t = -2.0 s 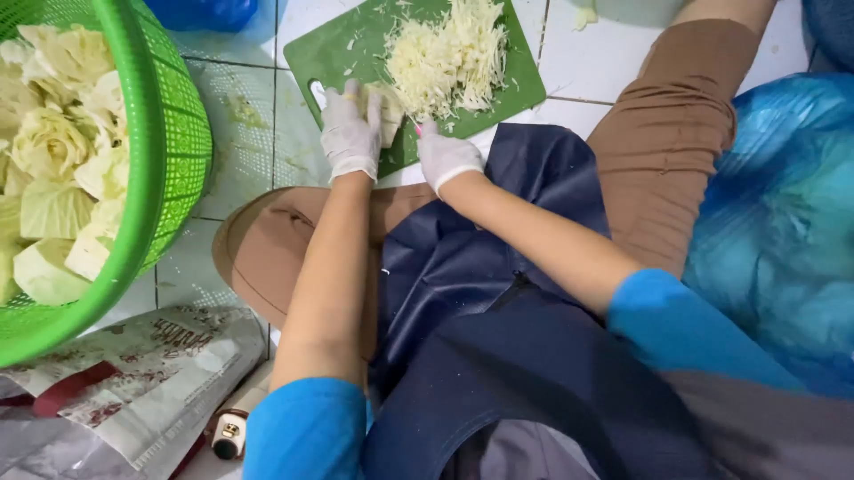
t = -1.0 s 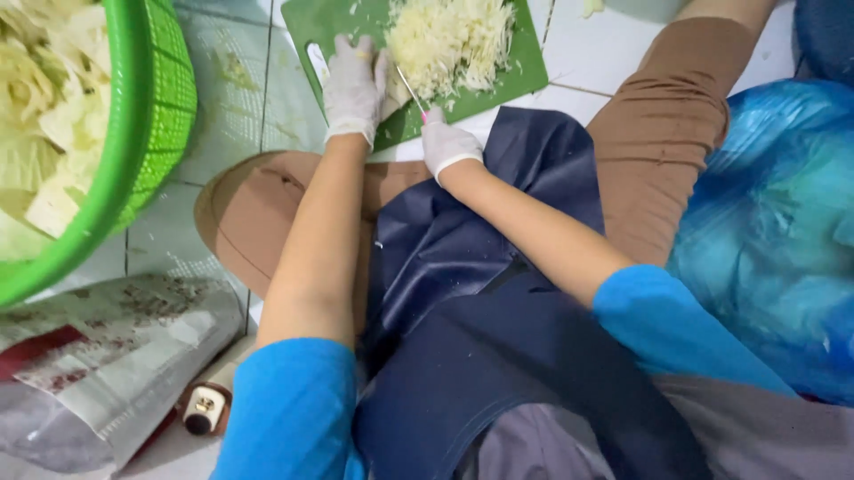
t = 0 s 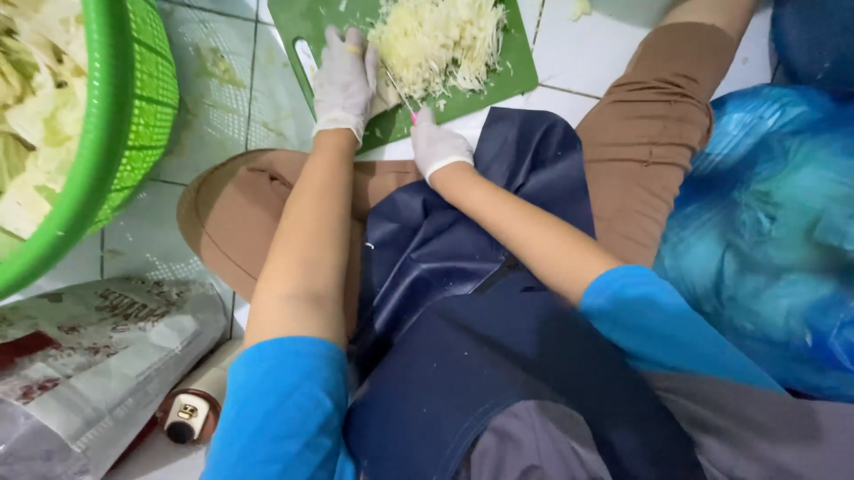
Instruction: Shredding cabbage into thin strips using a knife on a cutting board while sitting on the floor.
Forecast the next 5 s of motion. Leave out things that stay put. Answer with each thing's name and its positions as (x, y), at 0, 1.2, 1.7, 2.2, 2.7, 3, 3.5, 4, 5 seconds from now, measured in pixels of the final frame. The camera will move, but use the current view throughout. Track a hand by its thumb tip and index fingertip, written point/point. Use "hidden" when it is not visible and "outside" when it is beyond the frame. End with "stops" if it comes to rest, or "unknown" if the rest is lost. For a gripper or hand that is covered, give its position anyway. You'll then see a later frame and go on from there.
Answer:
pink-handled knife: (404, 101) (400, 98) (402, 98) (394, 92) (386, 107) (393, 112) (392, 114) (395, 118) (393, 100)
cabbage wedge with core: (382, 91) (370, 86) (369, 72) (366, 90) (356, 90) (362, 90) (366, 90) stops
left hand: (373, 51)/(360, 44) (382, 124)/(340, 50) (361, 90)/(338, 38) (372, 122)/(347, 60) (367, 100)/(349, 80) (370, 106)/(355, 88) (373, 98)/(360, 94) (371, 102)/(364, 92) (367, 101)/(355, 89)
right hand: (420, 131)/(428, 127) (415, 121)/(428, 124) (412, 131)/(426, 124) (407, 120)/(422, 118) (425, 149)/(423, 135) (414, 149)/(430, 144) (411, 151)/(428, 140) (418, 146)/(432, 146) (421, 131)/(423, 115)

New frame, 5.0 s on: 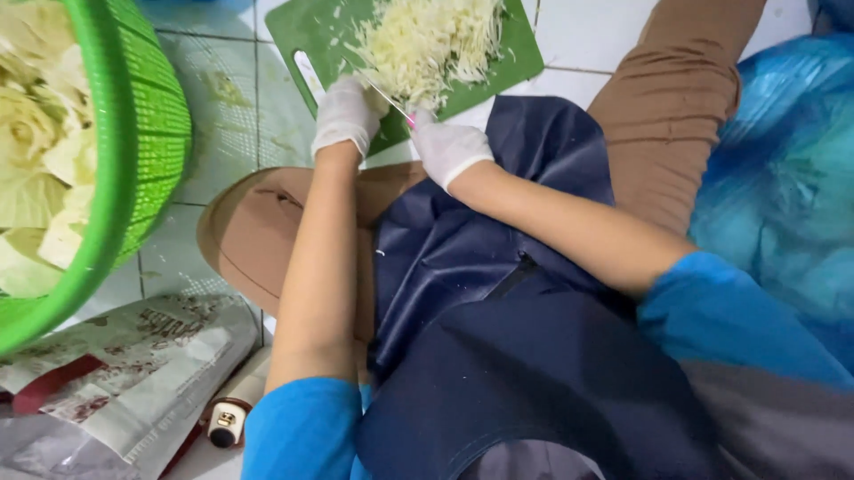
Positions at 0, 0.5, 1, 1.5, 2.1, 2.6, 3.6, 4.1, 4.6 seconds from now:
pink-handled knife: (396, 107) (392, 89) (399, 110) (385, 100) (397, 117) (399, 87) (430, 82) (386, 121) (388, 116)
left hand: (372, 109)/(358, 98) (379, 118)/(367, 105) (380, 108)/(360, 101) (372, 119)/(361, 106) (351, 82)/(344, 97) (353, 89)/(342, 98) (329, 82)/(338, 91) (346, 85)/(331, 90) (348, 84)/(340, 92)
right hand: (428, 135)/(429, 117) (411, 115)/(427, 112) (414, 132)/(423, 123) (409, 134)/(425, 129) (411, 122)/(430, 141) (424, 104)/(438, 103) (471, 108)/(486, 106) (410, 153)/(417, 146) (402, 137)/(410, 133)

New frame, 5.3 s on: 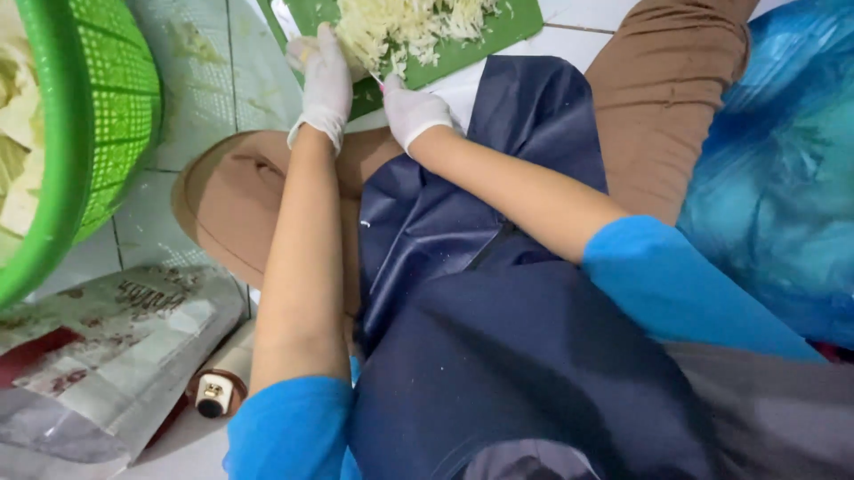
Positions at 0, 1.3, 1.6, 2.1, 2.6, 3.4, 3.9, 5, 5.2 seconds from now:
pink-handled knife: (376, 79) (360, 75) (361, 68) (364, 45) (364, 56) (380, 58) (385, 51) (369, 71) (374, 72)
cabbage wedge with core: (344, 56) (333, 53) (333, 55) (335, 59) (343, 49) (330, 63) (304, 63) outside outside
left hand: (326, 32)/(321, 44) (313, 33)/(312, 51) (314, 34)/(321, 44) (313, 36)/(319, 54) (335, 33)/(328, 20) (330, 56)/(331, 48) (320, 65)/(318, 60) (316, 84)/(317, 61) (306, 72)/(306, 59)
right hand: (391, 86)/(395, 94) (374, 80)/(381, 97) (376, 74)/(379, 91) (382, 73)/(404, 71) (380, 84)/(393, 70) (394, 89)/(416, 80) (408, 86)/(421, 77) (392, 100)/(415, 97) (398, 99)/(419, 94)

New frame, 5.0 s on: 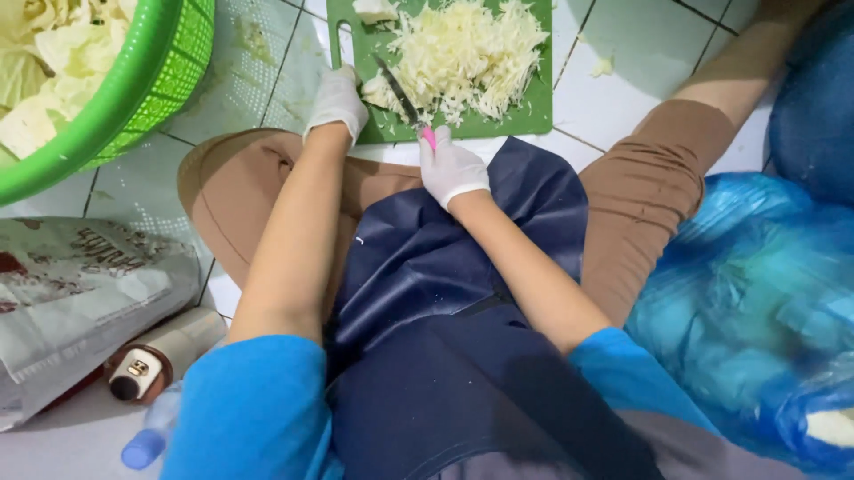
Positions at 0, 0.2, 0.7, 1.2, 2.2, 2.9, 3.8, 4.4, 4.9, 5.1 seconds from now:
small leafy cabbage piece: (380, 93) (376, 90) (385, 94) (388, 91) (392, 92) (391, 90) (393, 102) (398, 103) stops
left hand: (347, 104)/(355, 85) (339, 91)/(342, 81) (358, 84)/(358, 91) (371, 82)/(368, 86) (371, 80)/(371, 90) (372, 81)/(373, 96) (374, 95)/(376, 104) (383, 96)/(390, 103) (381, 102)/(385, 111) (387, 102)/(384, 108)
right hand: (424, 140)/(441, 144) (427, 141)/(443, 142) (424, 139)/(441, 142) (420, 144)/(435, 145) (424, 146)/(436, 143) (419, 137)/(436, 137) (419, 147)/(437, 148) (441, 153)/(447, 150) (420, 142)/(440, 147) (422, 143)/(435, 147)

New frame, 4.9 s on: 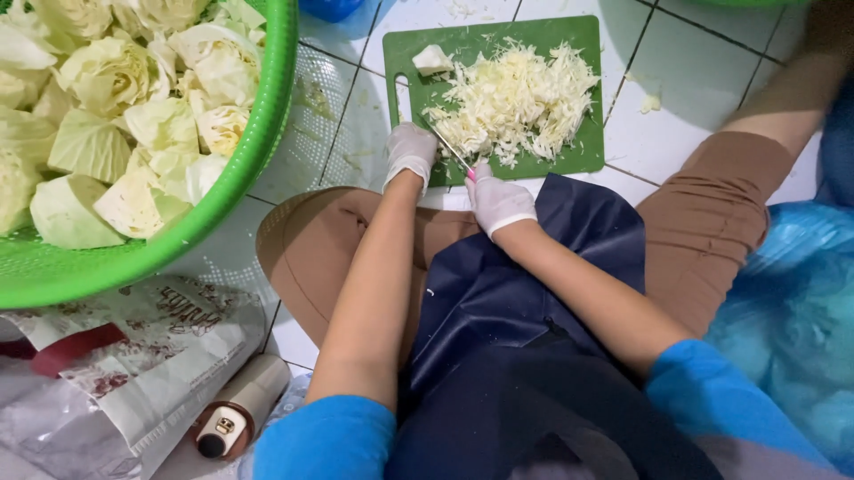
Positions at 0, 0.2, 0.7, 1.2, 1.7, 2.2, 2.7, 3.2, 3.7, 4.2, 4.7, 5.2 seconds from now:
pink-handled knife: (455, 153) (456, 157) (462, 141) (461, 149) (465, 131) (541, 94) (460, 145) (460, 159) (466, 163) (444, 169) (447, 153) (452, 165)
cabbage wedge with core: (432, 60) (432, 60) (432, 60) (437, 51) (406, 93) (421, 131) (400, 130) (417, 141) (419, 138) stops
left hand: (421, 136)/(424, 143) (427, 136)/(424, 141) (409, 126)/(409, 128) (423, 73)/(435, 51) (414, 94)/(389, 78) (418, 146)/(406, 122) (405, 136)/(392, 122) (417, 158)/(403, 136) (402, 145)/(401, 137) (411, 137)/(402, 141) (416, 138)/(413, 140) (425, 138)/(423, 141)
right hand: (466, 178)/(485, 181) (467, 178)/(478, 180) (473, 172)/(489, 175) (475, 173)/(490, 173) (479, 161)/(493, 162) (548, 135)/(562, 138) (475, 182)/(490, 176) (474, 193)/(487, 191) (474, 193)/(488, 194) (481, 201)/(488, 189) (477, 184)/(477, 179) (476, 206)/(484, 200)

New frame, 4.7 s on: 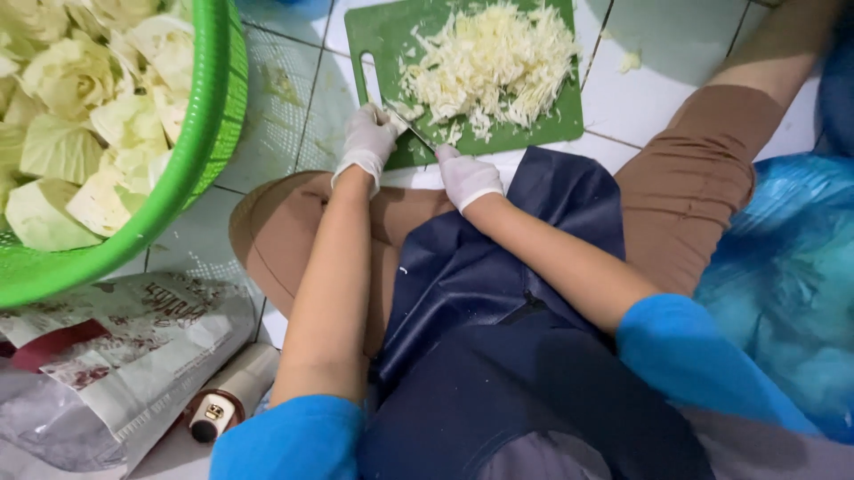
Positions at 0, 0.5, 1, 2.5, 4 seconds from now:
pink-handled knife: (419, 136) (423, 147) (427, 131) (418, 148) (611, 76)
cabbage wedge with core: (396, 115) (395, 119) (404, 123) (397, 132) hidden
left hand: (389, 124)/(387, 126) (398, 123)/(397, 126) (399, 130)/(399, 127) (397, 136)/(396, 133) (341, 113)/(334, 116)
right hand: (450, 164)/(452, 159) (450, 186)/(459, 180) (441, 160)/(457, 157) (431, 177)/(450, 175) (590, 104)/(591, 103)

